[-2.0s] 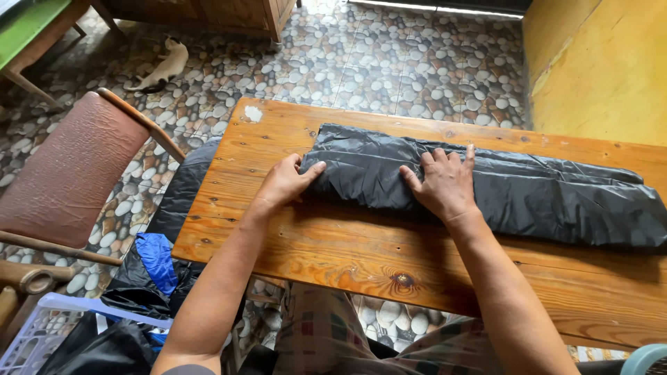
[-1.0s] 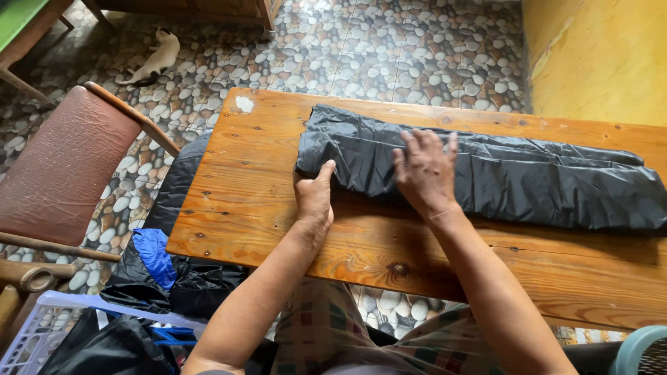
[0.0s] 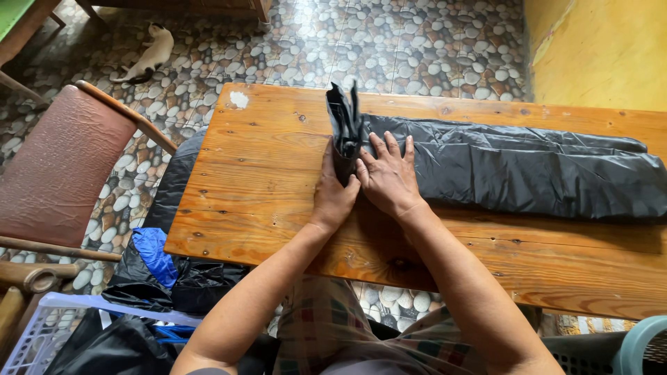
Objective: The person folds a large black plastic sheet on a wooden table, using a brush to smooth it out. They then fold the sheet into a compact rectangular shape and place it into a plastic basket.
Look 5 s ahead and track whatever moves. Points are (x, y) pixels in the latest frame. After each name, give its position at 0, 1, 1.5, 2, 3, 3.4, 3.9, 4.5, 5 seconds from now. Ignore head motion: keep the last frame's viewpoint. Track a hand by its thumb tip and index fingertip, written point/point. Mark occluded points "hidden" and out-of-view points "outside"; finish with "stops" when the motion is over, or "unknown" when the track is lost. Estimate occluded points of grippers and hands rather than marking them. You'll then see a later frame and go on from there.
black plastic sheet: (490, 167) (511, 170) (511, 166) (509, 165) (504, 165) (504, 163) (504, 162) (518, 168) (522, 168)
left hand: (356, 176)/(331, 136) (376, 178)/(377, 141) (410, 148)/(406, 130) (400, 132)/(393, 105) (396, 149)/(387, 124) (397, 149)/(388, 124) (373, 137)/(355, 123) (378, 168)/(358, 165) (394, 176)/(370, 148)
right hand: (357, 164)/(358, 151) (389, 162)/(401, 143) (426, 151)/(424, 135) (390, 175)/(397, 159) (432, 154)/(433, 144) (407, 164)/(411, 143) (395, 174)/(394, 154) (400, 173)/(400, 153) (410, 170)/(404, 155)

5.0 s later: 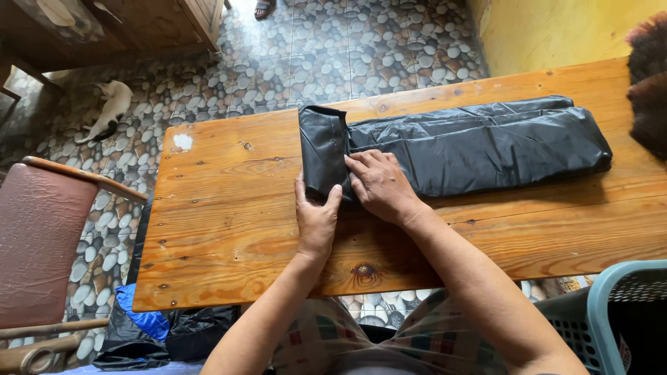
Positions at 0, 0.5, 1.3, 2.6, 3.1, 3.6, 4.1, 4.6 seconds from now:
black plastic sheet: (454, 151) (453, 152) (450, 153) (466, 150) (462, 152) (447, 163) stops
left hand: (337, 185)/(310, 163) (337, 189)/(307, 168) (351, 186)/(311, 162) (365, 196)/(363, 150) (367, 204)/(359, 161) (342, 203)/(349, 166) (341, 160)/(339, 178) (355, 166)/(330, 177)
right hand: (352, 175)/(344, 162) (354, 177)/(347, 158) (356, 179)/(343, 162) (379, 141)/(384, 126) (396, 149)/(399, 121) (382, 165)/(372, 139) (384, 165)/(372, 141) (366, 169)/(375, 145)

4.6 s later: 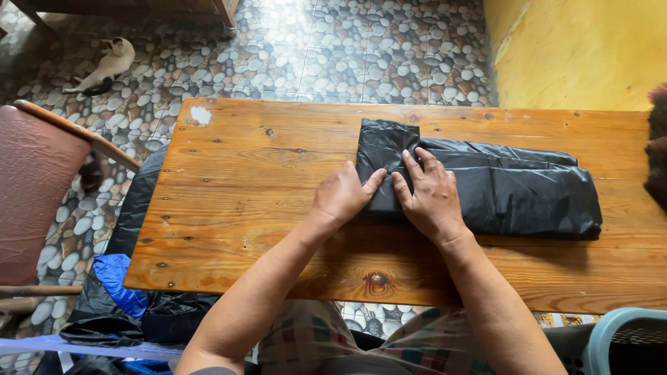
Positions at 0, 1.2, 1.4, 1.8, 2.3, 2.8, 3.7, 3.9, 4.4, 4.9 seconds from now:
black plastic sheet: (477, 185) (476, 184) (473, 183) (470, 188) (463, 188) (464, 186) stops
left hand: (384, 172)/(352, 178) (414, 175)/(403, 148) (411, 177)/(412, 147) (431, 193)/(432, 166) (430, 199)/(430, 165) (431, 198)/(431, 164) (432, 198)/(431, 165) (434, 198)/(440, 162) (432, 197)/(437, 178) (430, 197)/(438, 176)
right hand: (394, 176)/(404, 154) (414, 171)/(416, 154) (416, 170)/(418, 154) (469, 161)/(465, 143) (624, 155)/(576, 143) (612, 171)/(565, 152) (477, 171)/(484, 151) (476, 171)/(484, 151) (513, 165)/(520, 148) (643, 178)/(655, 168)

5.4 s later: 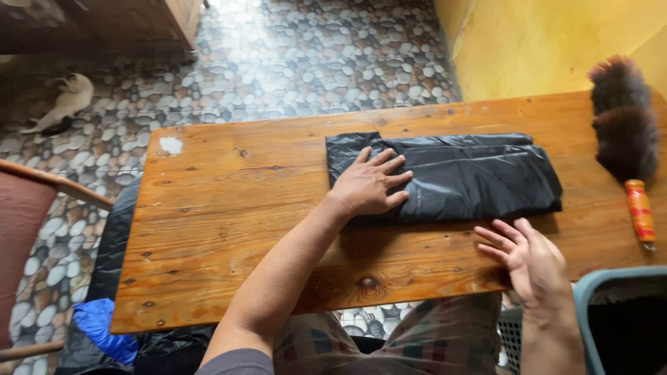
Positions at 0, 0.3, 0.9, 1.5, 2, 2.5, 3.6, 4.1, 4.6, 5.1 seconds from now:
black plastic sheet: (441, 178) (442, 178) (443, 175) (401, 169) (397, 169) (399, 172) stops
left hand: (408, 196)/(413, 173) (408, 195)/(412, 177) (407, 194)/(410, 176) (408, 199)/(402, 182) (403, 198)/(381, 169) (377, 213)/(374, 161) (385, 227)/(392, 182) (383, 224)/(389, 175) (387, 226)/(392, 180) (392, 206)/(392, 181)
right hand: (519, 221)/(513, 226) (512, 207)/(512, 212) (466, 192)/(478, 200) (439, 218)/(438, 166) (425, 205)/(410, 169) (435, 210)/(402, 178) (422, 199)/(409, 179) (393, 174)/(390, 152) (395, 170)/(390, 151) (395, 169)/(397, 142)

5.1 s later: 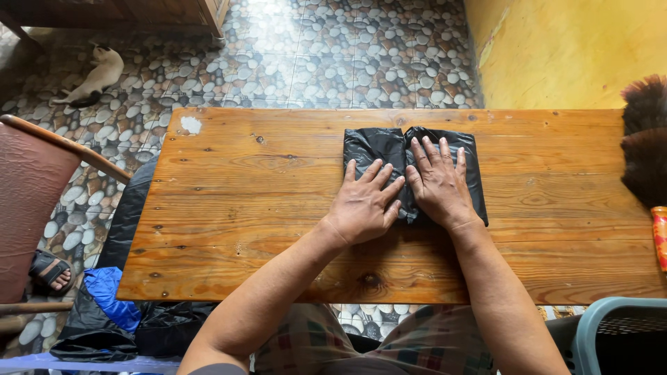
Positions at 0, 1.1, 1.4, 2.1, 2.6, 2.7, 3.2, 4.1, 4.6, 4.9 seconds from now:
black plastic sheet: (411, 175) (415, 172) (415, 167) (381, 160) (378, 166) (382, 168) (395, 149) (382, 209) (386, 198) (385, 200)
left hand: (400, 205)/(403, 181) (397, 208)/(406, 181) (398, 208)/(407, 179) (368, 183)/(369, 148) (364, 164)/(342, 149) (368, 165)/(347, 145) (375, 163)/(372, 157) (392, 189)/(376, 183) (384, 161)/(371, 158) (384, 162)/(369, 165)
right hand: (408, 169)/(412, 143) (459, 191)/(470, 187) (400, 196)/(421, 190) (406, 213)/(398, 173) (412, 186)/(427, 167) (409, 168)/(421, 168) (395, 148)/(411, 141) (381, 169)/(393, 172) (385, 147)/(400, 167) (383, 150)/(400, 169)

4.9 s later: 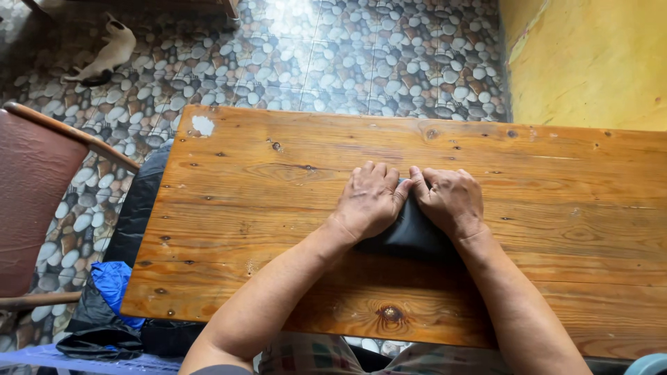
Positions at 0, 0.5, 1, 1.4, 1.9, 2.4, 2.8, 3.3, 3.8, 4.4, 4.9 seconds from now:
black plastic sheet: (409, 225) (419, 212) (422, 212) (415, 182) (413, 178) (405, 176) (439, 174) (462, 213) (470, 203) (442, 199) (440, 203)
feather duster with orange handle: outside outside outside outside (616, 177) (456, 224) (461, 253) (615, 266) (493, 262) outside outside
left hand: (412, 185)/(393, 183) (416, 180)/(405, 178) (402, 164)/(399, 176) (369, 148)/(378, 152) (364, 146)/(377, 161) (359, 146)/(374, 157) (378, 174)/(382, 154) (426, 243)/(453, 231) (419, 222)/(442, 224) (396, 188)/(402, 164) (400, 184)/(405, 166)
right hand: (410, 170)/(427, 191) (439, 163)/(457, 189) (447, 160)/(451, 184) outside (607, 250)/(631, 227) (496, 331)/(502, 292) (521, 349)/(525, 306) (619, 374)/(632, 328) (566, 363)/(556, 310) outside (505, 207)/(520, 158)

